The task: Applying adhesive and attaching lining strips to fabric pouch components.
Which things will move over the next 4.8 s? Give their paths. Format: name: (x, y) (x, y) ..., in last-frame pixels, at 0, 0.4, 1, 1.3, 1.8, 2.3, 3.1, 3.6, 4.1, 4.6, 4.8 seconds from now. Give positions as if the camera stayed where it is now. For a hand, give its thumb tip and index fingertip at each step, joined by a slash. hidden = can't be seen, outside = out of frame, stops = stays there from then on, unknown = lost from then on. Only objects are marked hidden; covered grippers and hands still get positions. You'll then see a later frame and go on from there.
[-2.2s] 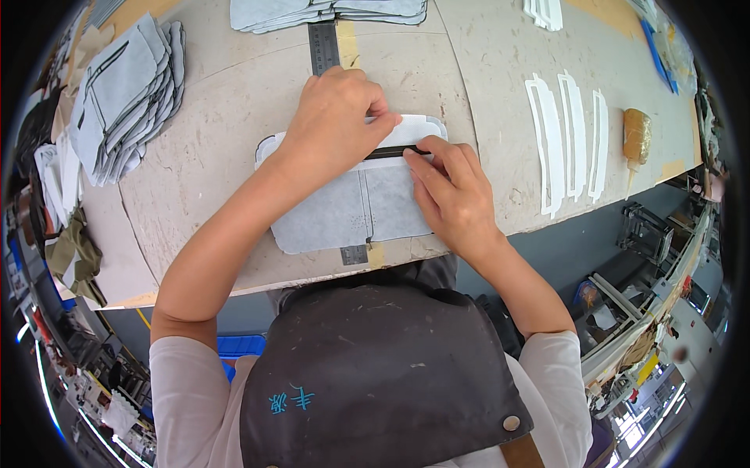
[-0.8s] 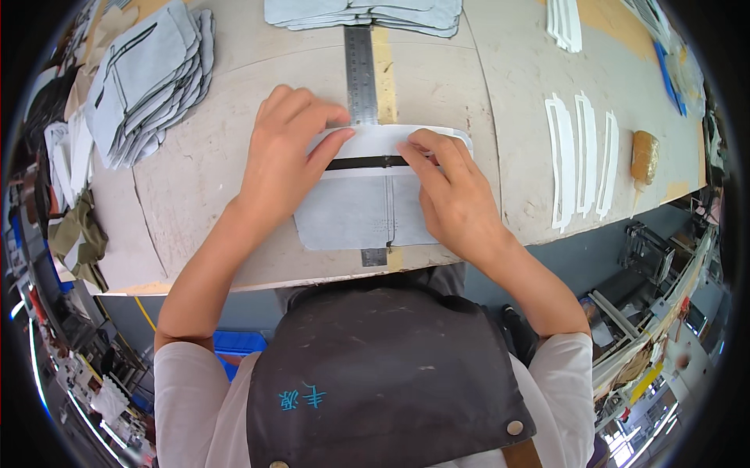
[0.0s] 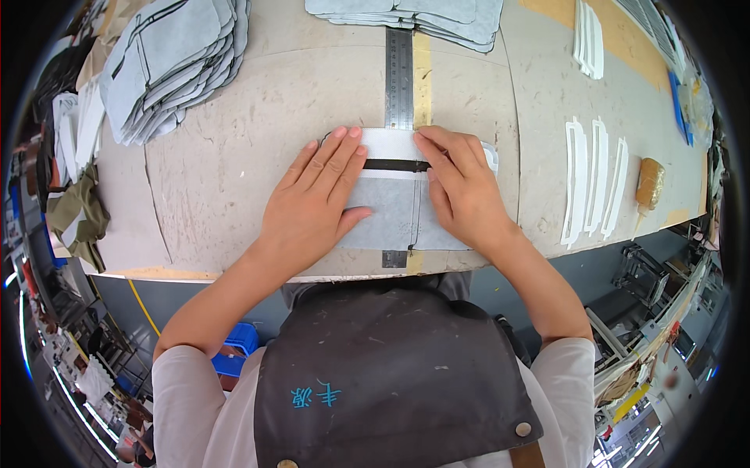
left hand: (360, 211)/(365, 150) (397, 213)/(405, 152) (329, 163)/(335, 152) (335, 172)/(339, 159) (335, 171)/(346, 152) (332, 178)/(346, 156) (333, 173)/(345, 156) (366, 193)/(380, 142) (354, 212)/(354, 143) (323, 223)/(336, 171) (337, 177)/(346, 129)
right hand: (433, 182)/(415, 147) (438, 179)/(424, 145) (405, 168)/(395, 133) (391, 161)/(382, 131) (401, 183)/(384, 165) (396, 185)/(381, 164) (395, 181)/(383, 158) (423, 182)/(413, 148) (445, 204)/(452, 145) (464, 212)/(479, 157) (484, 187)/(492, 143)

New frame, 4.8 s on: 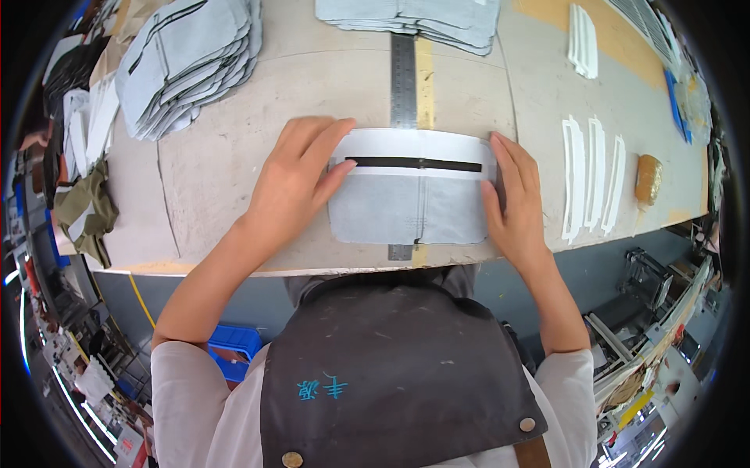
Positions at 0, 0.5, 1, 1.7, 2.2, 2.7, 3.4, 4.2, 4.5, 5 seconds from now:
grey pouch panel with white lining strip: (410, 187) (403, 184) (396, 174) (399, 169) (412, 168) (397, 178) (402, 188) stops
left hand: (343, 175)/(351, 130) (358, 151)/(353, 141) (309, 118)/(309, 115) (301, 118)/(306, 118) (313, 140)/(318, 141) (303, 145)/(301, 130) (421, 178)/(448, 161) (423, 184)/(452, 164) stops
right hand: (484, 185)/(490, 142) (482, 165)/(483, 150) (490, 166)/(486, 154) (485, 169)/(490, 127) (505, 152)/(510, 126) (486, 155)/(491, 122) (471, 166)/(475, 147) (470, 170)/(473, 156) (469, 168)/(471, 154) (474, 167)/(477, 154)

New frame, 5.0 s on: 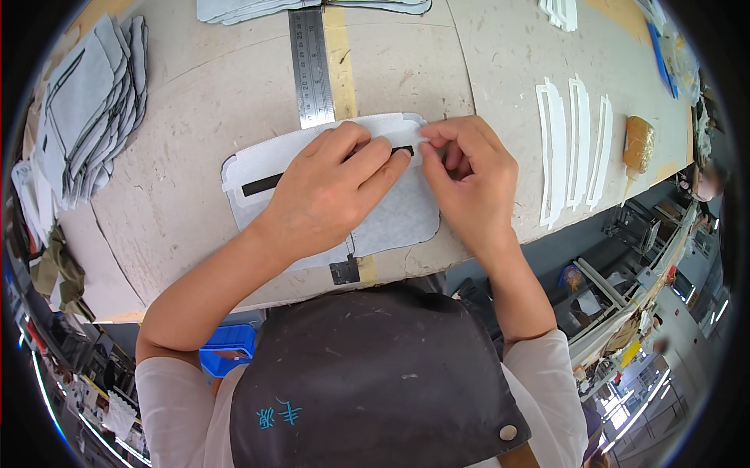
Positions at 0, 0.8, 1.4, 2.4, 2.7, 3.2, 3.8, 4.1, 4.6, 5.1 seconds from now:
grey pouch panel with white lining strip: (340, 194) (342, 193) (355, 199) (348, 205) (346, 210) (347, 207) (308, 84) outside outside outside
grey pouch panel with black reverse side: (82, 96) (82, 96) (82, 96) (82, 96) (82, 96) (82, 96) (82, 96) (82, 96) (78, 94) (149, 110)
left hand: (369, 184)/(398, 157) (367, 184)/(397, 157) (371, 148)/(391, 112) (327, 164)/(318, 150) (317, 158)/(315, 154) (296, 162)/(293, 157) (164, 95)/(168, 108) (127, 91)/(112, 81) (109, 75)/(103, 74) (231, 184)/(206, 169)
right hand: (429, 152)/(429, 137) (432, 159)/(429, 143) (444, 174)/(431, 142) (420, 146)/(422, 124) (430, 159)/(417, 137) (427, 161)/(418, 137) (448, 4)/(446, 47) outside (370, 40)/(356, 41) (362, 59)/(303, 60)

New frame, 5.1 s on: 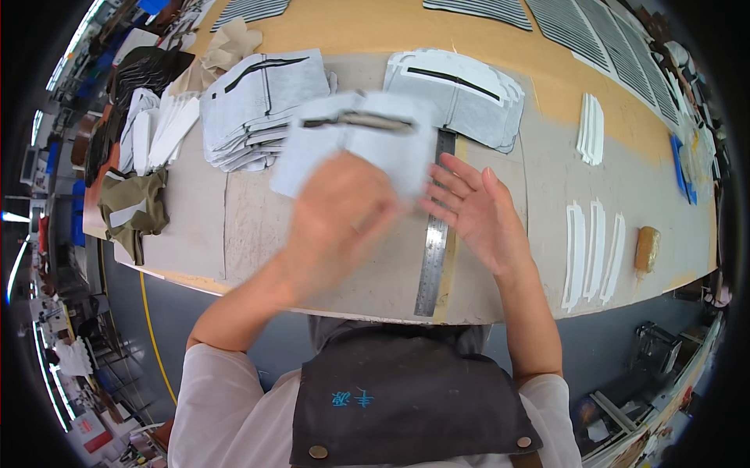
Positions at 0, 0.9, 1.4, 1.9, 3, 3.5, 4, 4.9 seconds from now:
grey pouch panel with black reverse side: (355, 146) (434, 245) (443, 252) (290, 161) (164, 136) (164, 136) (164, 136) (133, 155)
left hand: (387, 213)/(383, 196) (366, 206)/(364, 216) (380, 207)/(374, 213) (186, 135)/(188, 139) (296, 129)/(292, 106) (287, 105)/(281, 103) (294, 112)/(287, 98) (108, 167)/(109, 154)
right hand: (473, 172)/(438, 163) (502, 222)/(503, 249) (511, 233)/(515, 263) (484, 210)/(470, 230) (452, 222)/(443, 242) (463, 228)/(453, 247) (455, 235)/(445, 254) (469, 219)/(459, 239)

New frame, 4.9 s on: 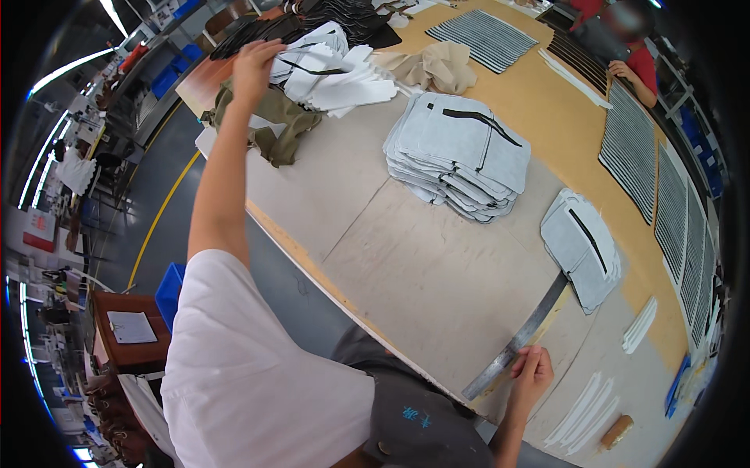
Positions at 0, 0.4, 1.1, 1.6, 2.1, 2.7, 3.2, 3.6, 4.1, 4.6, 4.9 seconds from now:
grey pouch panel with black reverse side: (307, 73) (264, 98) (266, 108) (266, 108) (266, 108) (266, 108) (256, 107) (254, 103) (223, 116) (221, 118) (254, 116)
grey pouch panel with black slit: (464, 139) (464, 139) (464, 139) (457, 128) (511, 322) (504, 340) (514, 339) stops
left hand: (271, 58)/(282, 49) (242, 105)/(238, 91) (422, 123)/(427, 105) (509, 168)/(510, 159) (525, 309)/(550, 280) (481, 271)/(475, 266) (293, 123)/(282, 115) (287, 112)/(278, 112) (208, 124)/(217, 114) (202, 125)/(212, 113) (210, 126)/(225, 106)
right hand: (537, 345)/(518, 353) (529, 336)/(512, 346) (521, 343)/(503, 352) (527, 351)/(508, 359) (554, 333)/(534, 318) (557, 350)/(544, 345) (563, 345)/(555, 343) stops

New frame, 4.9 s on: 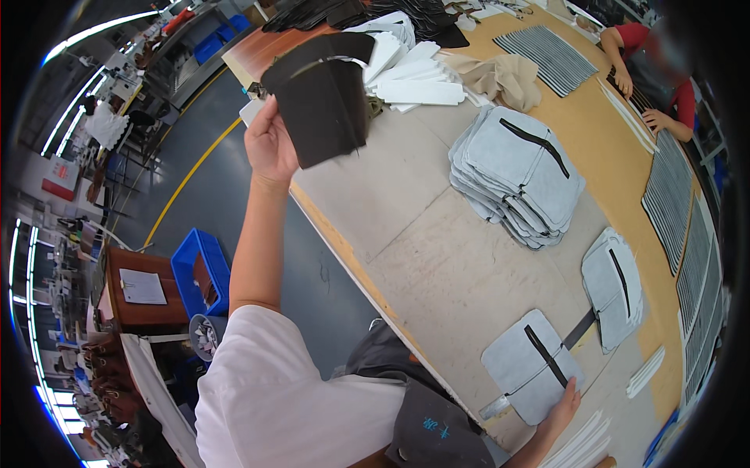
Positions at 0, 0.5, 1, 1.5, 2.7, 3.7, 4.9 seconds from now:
grey pouch panel with black reverse side: (321, 98) (378, 148) (264, 56) (312, 82) stops
grey pouch panel with black slit: (532, 365) (529, 363) (528, 365) (522, 361) (522, 376) (516, 378) (513, 379)
left hand: (267, 100)/(288, 81) (305, 124)/(334, 94) (271, 37)/(276, 32) (500, 246)/(523, 227) (525, 332)/(513, 326) (519, 328)/(507, 323) (484, 353)/(525, 322)
right hand: (575, 379)/(569, 377) (572, 377)/(566, 373) (571, 380)/(564, 372) (565, 381)/(555, 375) (545, 394)/(572, 377) (511, 385)/(541, 364) (501, 387)/(534, 365)

